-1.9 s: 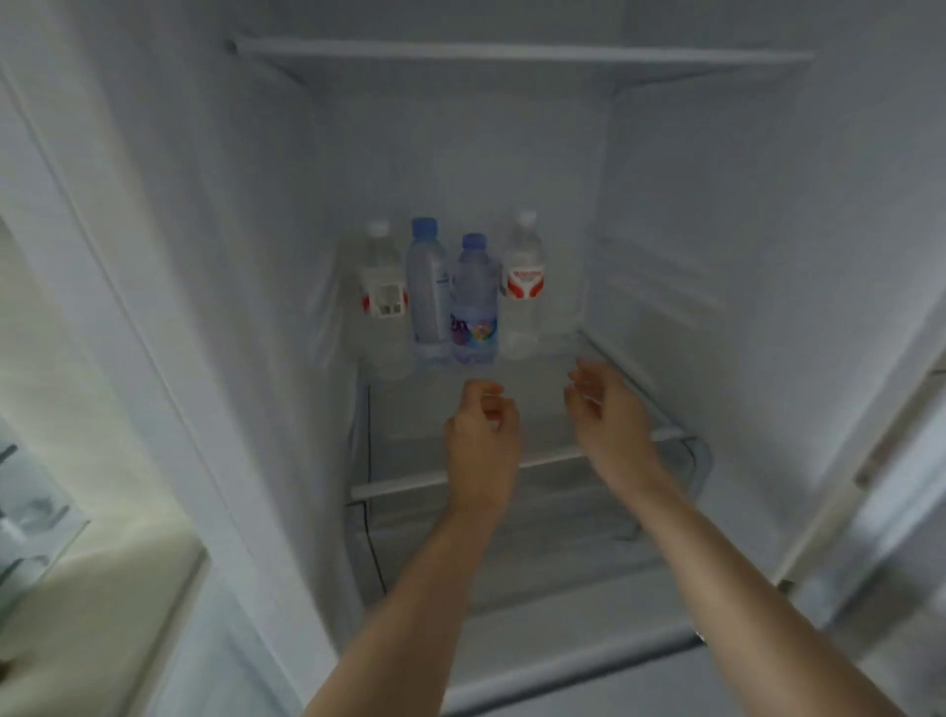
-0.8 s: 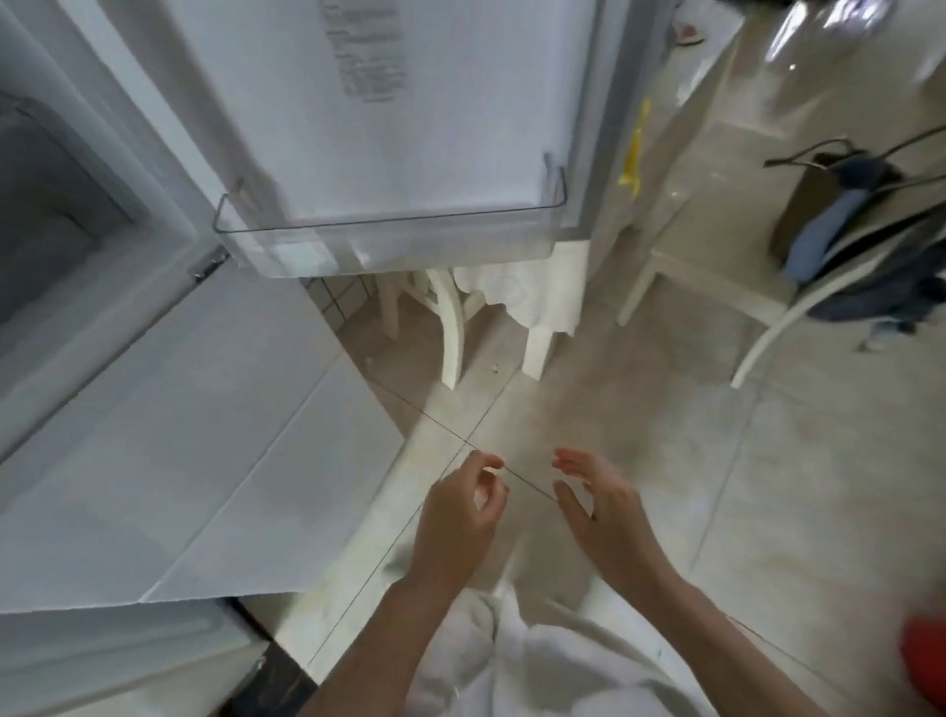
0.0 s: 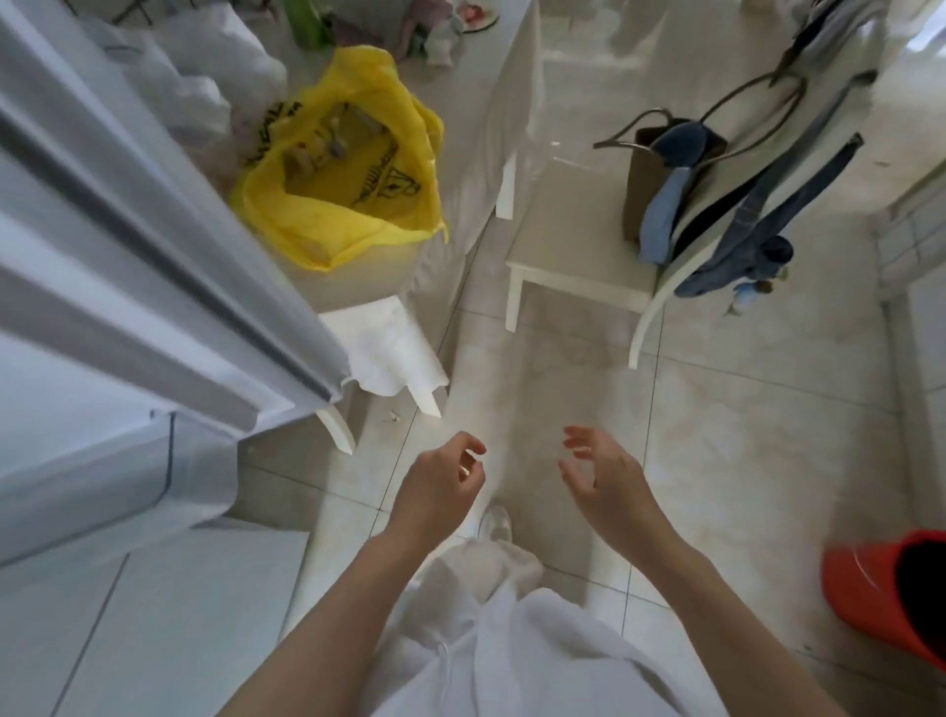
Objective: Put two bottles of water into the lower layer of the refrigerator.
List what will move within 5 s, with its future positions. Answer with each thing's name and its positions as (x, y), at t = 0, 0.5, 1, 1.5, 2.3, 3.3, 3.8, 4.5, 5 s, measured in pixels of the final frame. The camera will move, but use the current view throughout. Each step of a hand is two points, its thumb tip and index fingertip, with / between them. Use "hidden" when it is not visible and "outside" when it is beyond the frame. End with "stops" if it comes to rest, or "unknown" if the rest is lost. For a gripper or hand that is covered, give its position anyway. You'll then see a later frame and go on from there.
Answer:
white-capped water bottle with red label: (309, 152) (309, 152) (309, 152) (309, 152) (309, 152) (309, 152) (309, 152) (303, 148) (261, 137)
yellow plastic bag: (346, 166) (346, 166) (346, 166) (346, 166) (353, 127) (342, 149) (350, 170) (350, 168) (353, 178)
left hand: (477, 464)/(484, 453) (498, 299)/(500, 293) (465, 231)/(465, 226) (368, 170)/(355, 157) (317, 216)/(312, 190) (268, 201)/(246, 210) (314, 196)/(249, 208) (323, 195)/(261, 214) (323, 196)/(260, 215)
right hand: (561, 459)/(563, 430) (558, 255)/(556, 234) (528, 167)/(519, 157) (409, 114)/(397, 104) (360, 125)/(341, 130) (333, 113)/(306, 124) (345, 117)/(319, 142) (337, 121)/(320, 133) (301, 134)/(261, 115)

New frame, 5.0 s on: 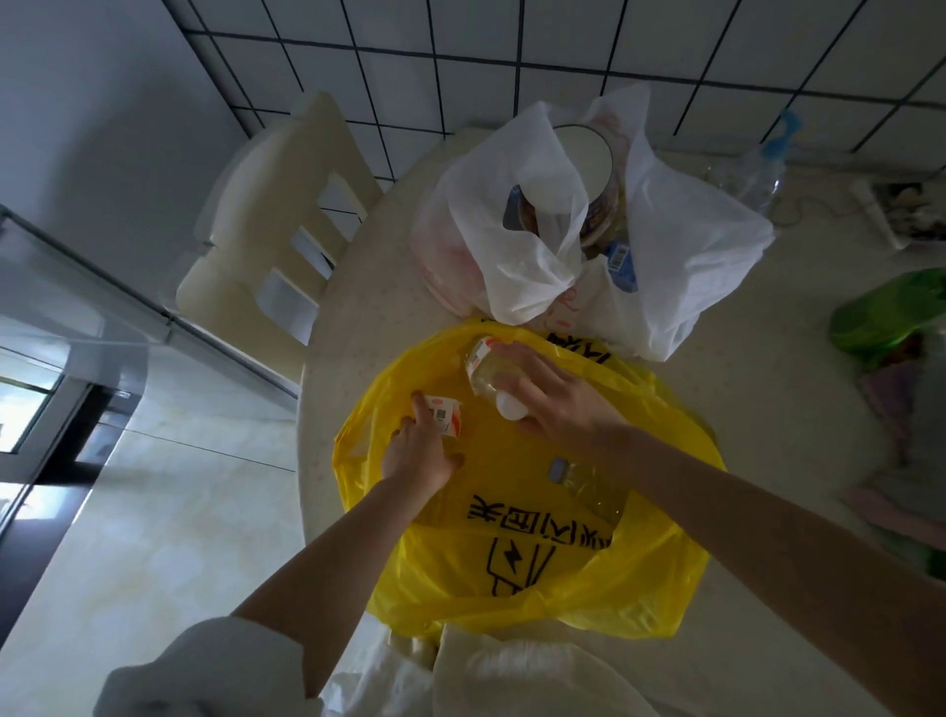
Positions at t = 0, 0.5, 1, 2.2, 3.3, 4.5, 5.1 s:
white-capped water bottle with red label: (442, 429) (443, 449) (414, 462) outside outside outside outside
white-capped water bottle with red label: (492, 371) (519, 444) (523, 477) outside outside outside outside
left hand: (466, 454)/(410, 386) (467, 487)/(434, 416) (449, 501)/(403, 433) outside outside outside outside
right hand: (516, 425)/(497, 377) (507, 426)/(518, 390) (481, 507)/(526, 418) outside outside outside outside

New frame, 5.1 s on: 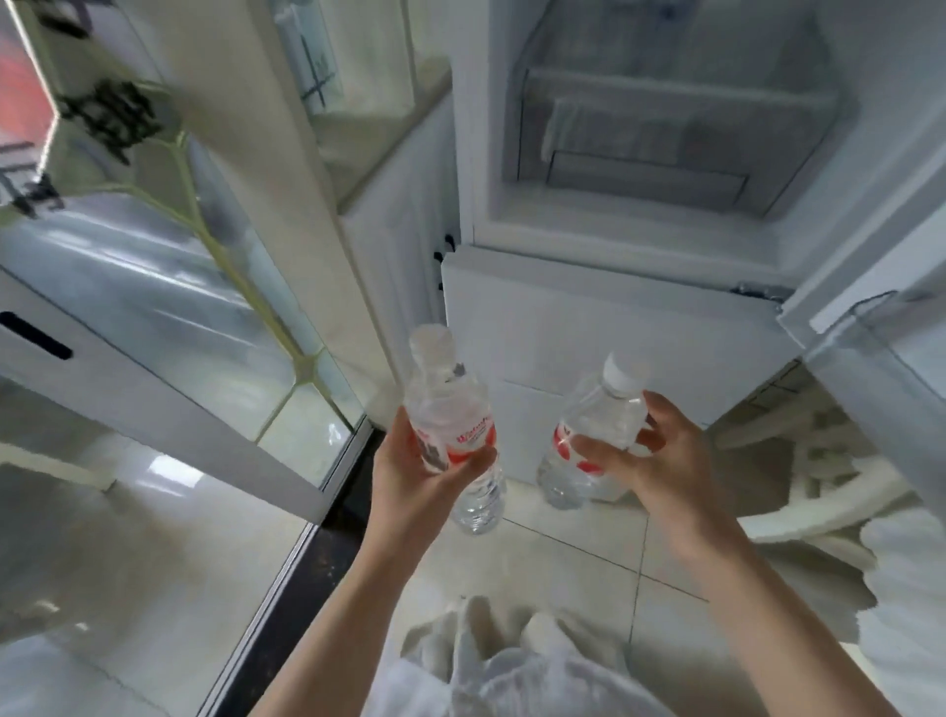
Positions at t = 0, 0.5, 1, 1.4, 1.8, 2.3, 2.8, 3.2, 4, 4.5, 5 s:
white-capped water bottle with red label: (455, 436) (554, 115) outside outside outside outside outside outside outside outside hidden
white-capped water bottle with red label: (591, 436) (708, 111) outside outside outside outside outside outside outside outside hidden
left hand: (495, 459)/(454, 408) (582, 170)/(556, 113) outside outside outside (681, 13)/outside outside outside (585, 12)/outside (667, 42)/(686, 11) (706, 374)/(729, 383)
right hand: (572, 450)/(603, 388) (684, 114)/(730, 94) outside outside outside (675, 11)/outside outside outside outside (703, 81)/(731, 47) (721, 411)/(759, 397)

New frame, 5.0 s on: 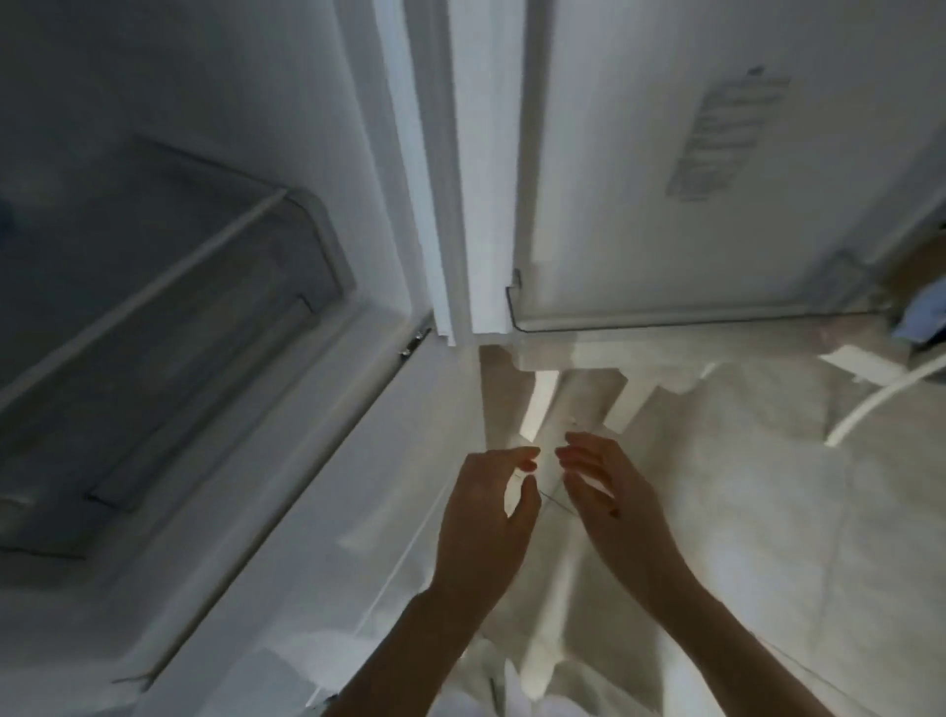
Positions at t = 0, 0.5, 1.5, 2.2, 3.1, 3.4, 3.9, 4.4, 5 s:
blue-capped Ganten water bottle: hidden hidden hidden hidden hidden hidden hidden (664, 159) (676, 140)
yellow plastic bag: hidden (703, 190) (703, 190) (703, 190) (703, 190) (703, 190) (695, 195) (697, 188) (707, 156)
left hand: (533, 477)/(540, 452) (860, 646)/(864, 628) outside (945, 279)/(935, 278) (700, 184)/(679, 178) (699, 166)/(683, 155) (672, 159)/(656, 134) (676, 160)/(645, 147) (668, 142)/(661, 135)
right hand: (567, 476)/(565, 438) outside/(926, 684) outside outside (779, 139)/(767, 135) (743, 145)/(728, 132) (748, 156)/(712, 144) (733, 152)/(691, 135) (714, 116)/(702, 118)

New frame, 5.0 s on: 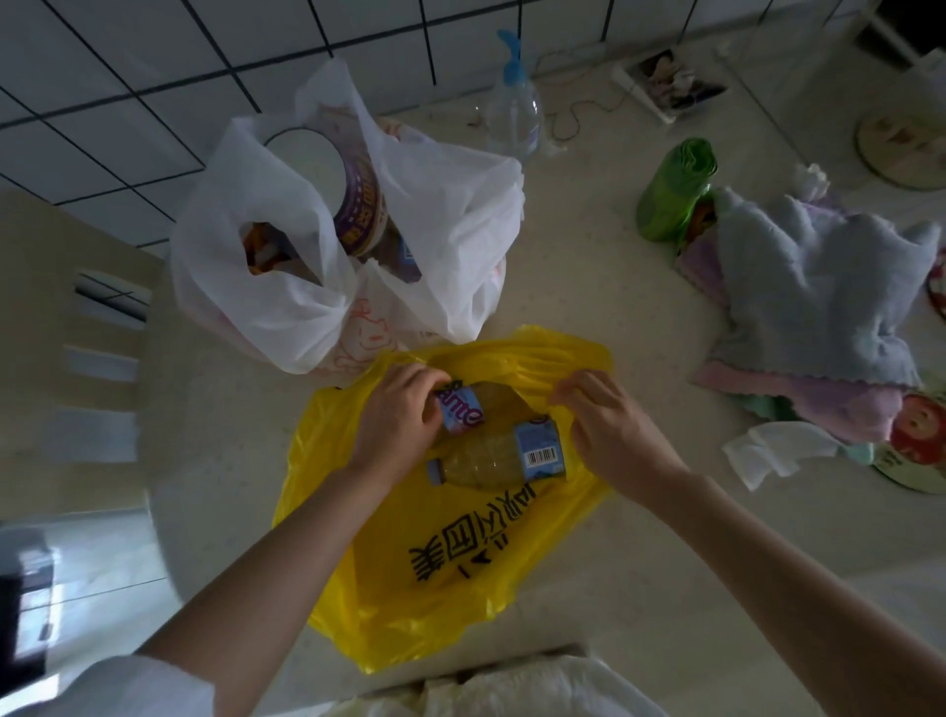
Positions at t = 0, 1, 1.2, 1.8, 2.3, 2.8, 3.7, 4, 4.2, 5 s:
blue-capped Ganten water bottle: (463, 407) (455, 437) (449, 440) (424, 464) (285, 618) outside outside outside outside outside
blue-capped Ganten water bottle: (513, 454) (517, 472) (518, 478) (515, 517) (466, 505) outside outside outside outside outside
yellow plastic bag: (440, 491) (465, 493) (465, 493) (465, 493) (465, 493) (465, 493) (465, 493) hidden hidden hidden
left hand: (436, 402)/(443, 379) (448, 475)/(443, 404) (434, 473)/(434, 407) (451, 498)/(396, 437) (336, 641)/(279, 582) outside outside outside outside outside
right hand: (579, 418)/(555, 403) (527, 507)/(501, 439) (536, 506)/(508, 444) (541, 544)/(528, 488) (473, 586)/(473, 501) outside outside outside outside outside

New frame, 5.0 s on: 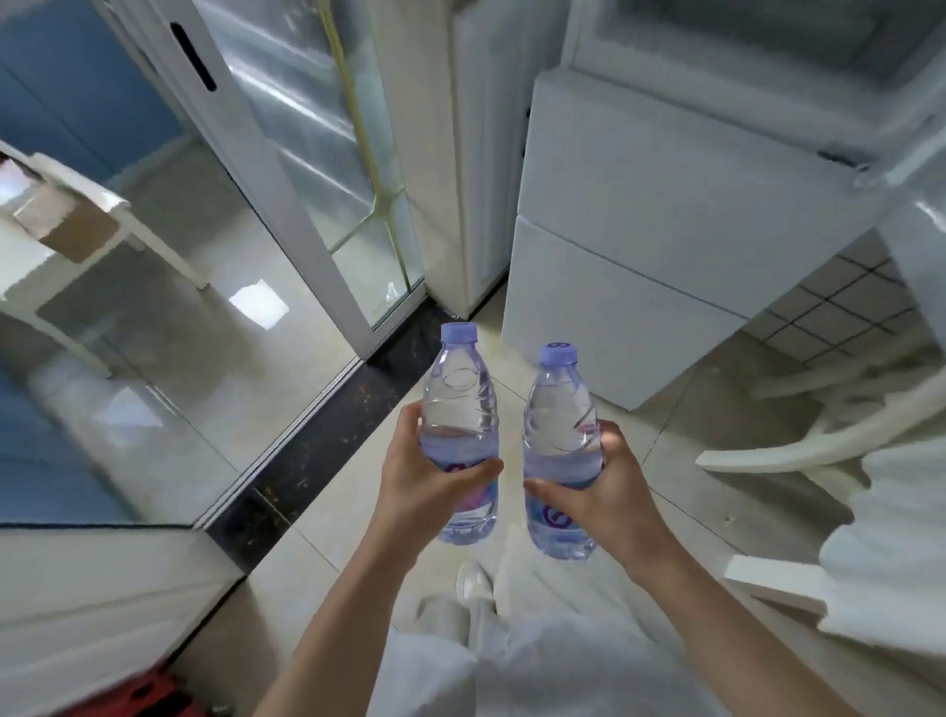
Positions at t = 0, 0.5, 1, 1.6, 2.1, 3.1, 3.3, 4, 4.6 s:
blue-capped Ganten water bottle: (460, 438) (564, 246) (646, 79) outside outside outside outside outside outside
blue-capped Ganten water bottle: (562, 455) (640, 261) (729, 102) outside outside outside outside outside outside
left hand: (502, 469)/(455, 411) (589, 275)/(563, 228) (667, 107)/(646, 63) outside outside outside outside outside outside
right hand: (520, 484)/(561, 427) (603, 278)/(644, 250) (686, 107)/(739, 93) outside outside outside outside outside outside

